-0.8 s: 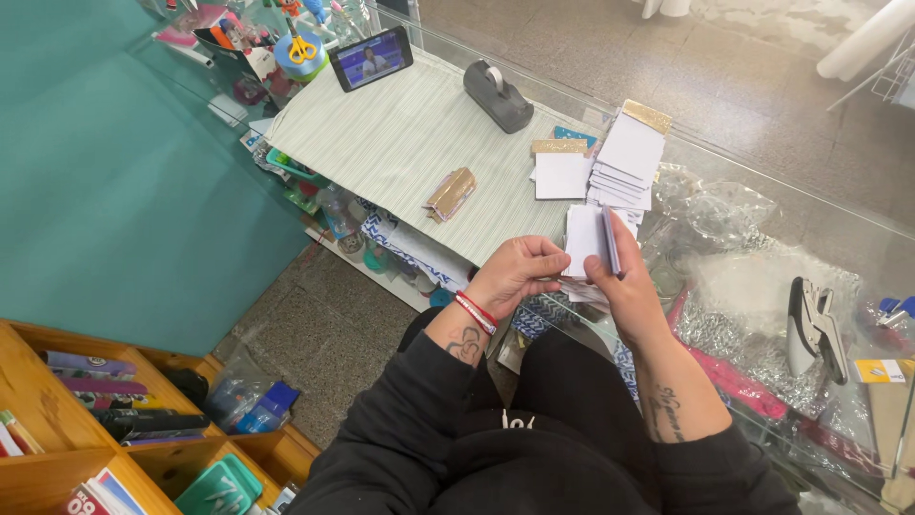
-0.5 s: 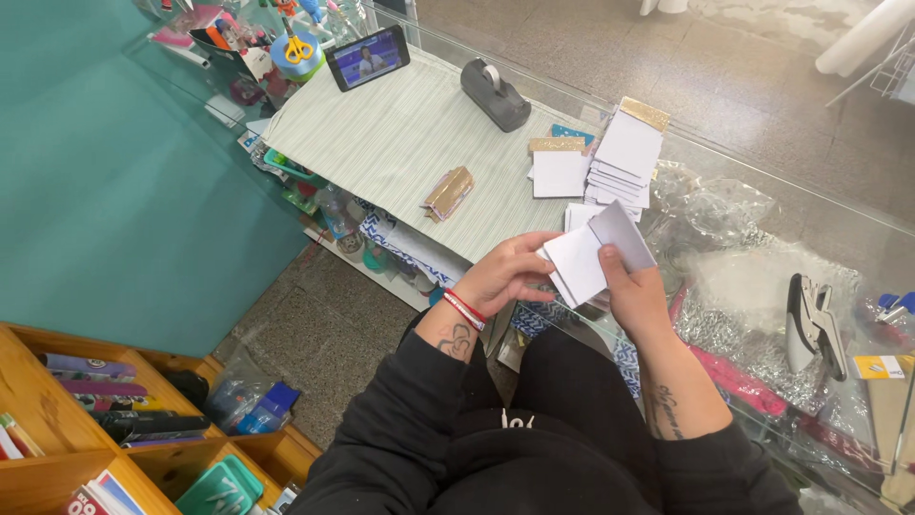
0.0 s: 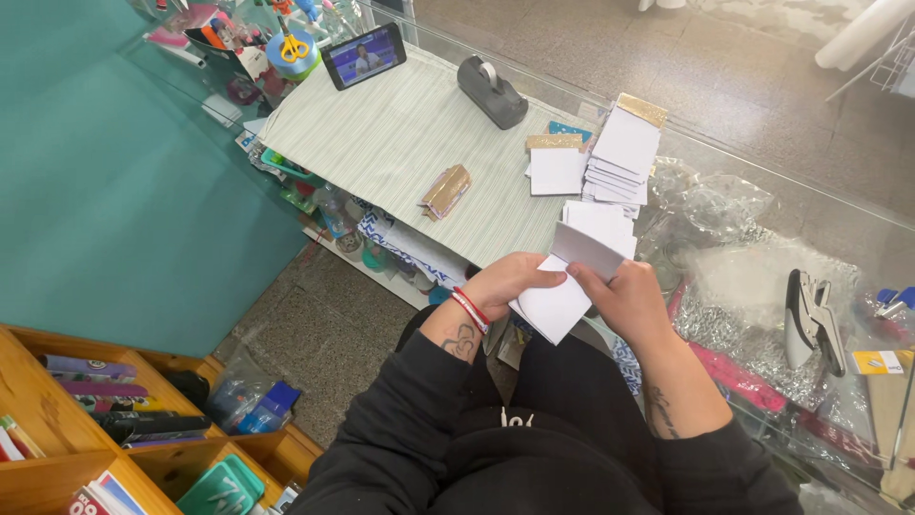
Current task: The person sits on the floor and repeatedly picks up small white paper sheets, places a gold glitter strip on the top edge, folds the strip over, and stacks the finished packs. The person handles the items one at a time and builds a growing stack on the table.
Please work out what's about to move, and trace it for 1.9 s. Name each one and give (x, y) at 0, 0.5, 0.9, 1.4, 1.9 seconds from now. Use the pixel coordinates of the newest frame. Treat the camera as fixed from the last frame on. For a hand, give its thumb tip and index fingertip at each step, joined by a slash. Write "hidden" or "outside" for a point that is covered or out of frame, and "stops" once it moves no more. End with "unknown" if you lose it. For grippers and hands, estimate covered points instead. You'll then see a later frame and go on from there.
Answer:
white paper pack with cardboard backing: (555, 302) (559, 294) (520, 247) (533, 249) (550, 244)
bunch of white paper sheets: (589, 252) (618, 233) (602, 238) stops
left hand: (569, 274)/(571, 277) (567, 281)/(571, 275) (517, 235)/(517, 229) (518, 226)/(527, 228) (527, 222)/(549, 240)
right hand: (581, 277)/(602, 297) (589, 248)/(599, 265) (619, 234)/(597, 212) (540, 287)/(540, 243) (549, 284)/(543, 254)

